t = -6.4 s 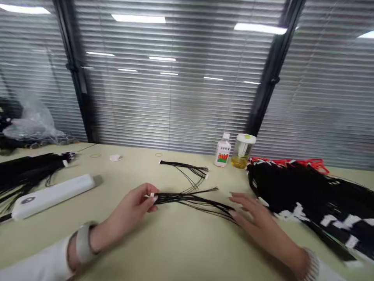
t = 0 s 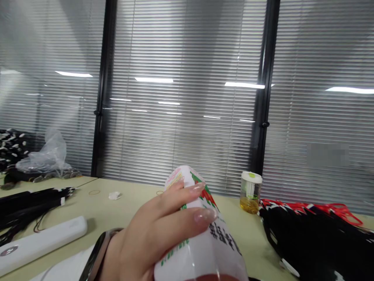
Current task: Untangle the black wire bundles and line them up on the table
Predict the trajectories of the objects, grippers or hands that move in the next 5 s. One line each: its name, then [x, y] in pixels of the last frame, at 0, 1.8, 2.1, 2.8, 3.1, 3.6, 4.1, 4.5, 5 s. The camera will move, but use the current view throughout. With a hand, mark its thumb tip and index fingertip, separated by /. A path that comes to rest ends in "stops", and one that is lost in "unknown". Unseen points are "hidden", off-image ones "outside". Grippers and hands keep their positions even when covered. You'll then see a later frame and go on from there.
plastic drink bottle with white label: hidden hidden hidden outside outside outside outside [192, 258] [191, 251]
white bottle cap: hidden hidden hidden outside [254, 238] [236, 229] [224, 222] [211, 210] [207, 200]

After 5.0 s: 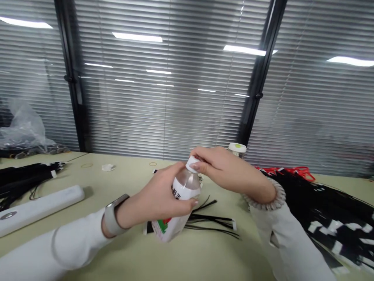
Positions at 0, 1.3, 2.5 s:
plastic drink bottle with white label: [178, 203] [197, 189] [217, 165]
white bottle cap: [193, 163] [206, 153] [222, 149]
left hand: [195, 199]/[194, 179] [180, 178]/[188, 186] [164, 217]/[166, 206]
right hand: [194, 162]/[200, 171] [202, 145]/[209, 158] [219, 146]/[219, 149]

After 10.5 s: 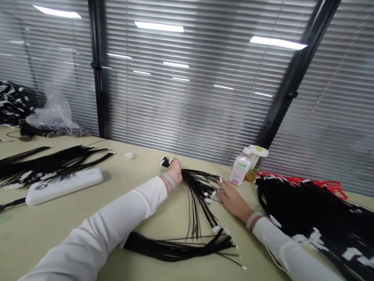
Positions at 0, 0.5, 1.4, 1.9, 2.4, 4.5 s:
thick black wire bundle with white connectors: hidden hidden [191, 176] [194, 181] [190, 185] [190, 185]
right hand: [218, 190]/[215, 183] [220, 186]/[217, 178] [217, 184]/[213, 178] [204, 193]/[209, 173] [233, 159]/[228, 161] [200, 191]/[198, 182]

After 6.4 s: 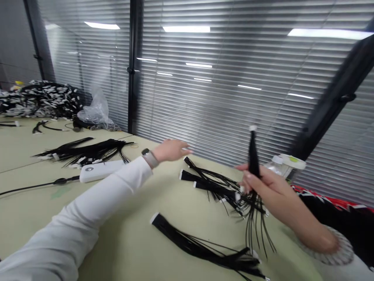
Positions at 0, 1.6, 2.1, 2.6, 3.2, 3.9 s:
long white device with black cord: [104, 170] hidden hidden [139, 168] [165, 157] [164, 155]
right hand: [246, 173]/[237, 169] [220, 196]/[218, 189] [220, 197]/[219, 189] [220, 196]/[219, 189] [221, 196]/[219, 189] [225, 189]/[226, 187]

